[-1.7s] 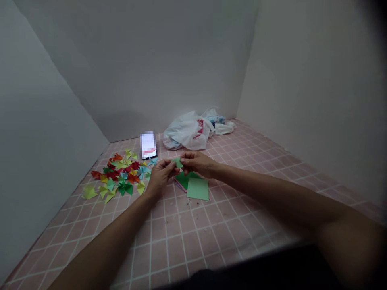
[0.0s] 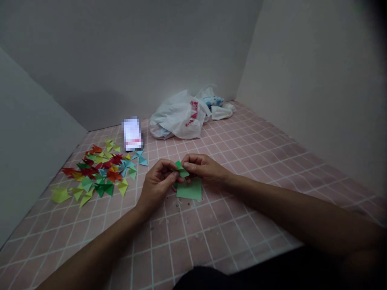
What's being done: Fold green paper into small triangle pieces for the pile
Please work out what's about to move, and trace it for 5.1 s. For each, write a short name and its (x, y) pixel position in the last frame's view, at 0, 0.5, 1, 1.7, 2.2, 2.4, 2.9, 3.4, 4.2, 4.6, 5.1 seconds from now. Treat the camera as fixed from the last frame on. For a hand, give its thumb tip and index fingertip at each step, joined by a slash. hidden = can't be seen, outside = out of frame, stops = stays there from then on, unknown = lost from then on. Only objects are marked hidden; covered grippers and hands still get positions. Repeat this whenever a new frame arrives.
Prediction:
right hand: (182, 165)/(183, 170) (182, 166)/(184, 171) (182, 165)/(184, 172) (183, 166)/(183, 172) (183, 165)/(183, 171) (182, 169)/(183, 170) (185, 169)/(187, 170) (184, 173)/(184, 171) (185, 174)/(185, 171) (188, 175)/(185, 179) (184, 172)/(185, 169)

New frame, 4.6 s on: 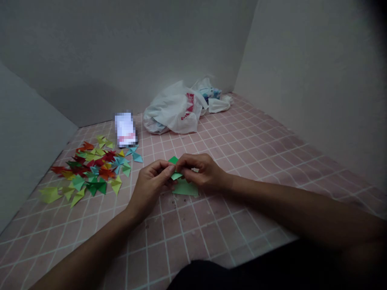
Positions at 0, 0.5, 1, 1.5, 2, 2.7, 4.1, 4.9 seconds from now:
right hand: (183, 172)/(180, 175) (179, 168)/(180, 164) (176, 166)/(179, 167) (174, 165)/(181, 170) (174, 166)/(179, 174) (176, 170)/(182, 174) stops

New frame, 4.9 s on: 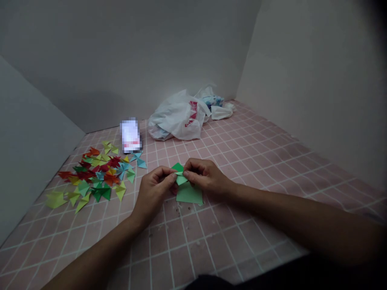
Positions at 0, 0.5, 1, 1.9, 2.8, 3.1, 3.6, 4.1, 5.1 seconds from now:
right hand: (183, 175)/(187, 179) (184, 174)/(188, 177) (183, 175)/(187, 178) (183, 175)/(187, 179) (180, 174)/(185, 180) (182, 174)/(186, 181) (182, 177)/(177, 173) (184, 172)/(184, 175) (184, 175)/(190, 176)

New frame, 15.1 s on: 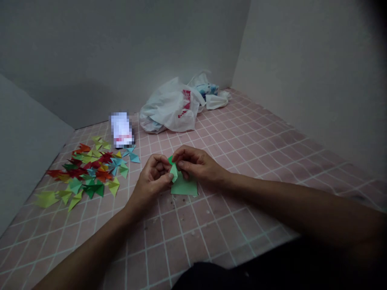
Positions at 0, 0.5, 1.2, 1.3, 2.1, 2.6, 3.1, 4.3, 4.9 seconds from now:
left hand: (174, 175)/(167, 165) (173, 171)/(168, 163) (174, 168)/(173, 168) (173, 168)/(173, 172) (175, 168)/(171, 176) (173, 166)/(170, 172) stops
right hand: (176, 166)/(173, 162) (175, 170)/(177, 170) (174, 167)/(179, 168) (173, 168)/(179, 169) (176, 165)/(180, 170) (172, 168)/(178, 172) (172, 171)/(181, 174) (172, 170)/(176, 174) (171, 167)/(178, 171)

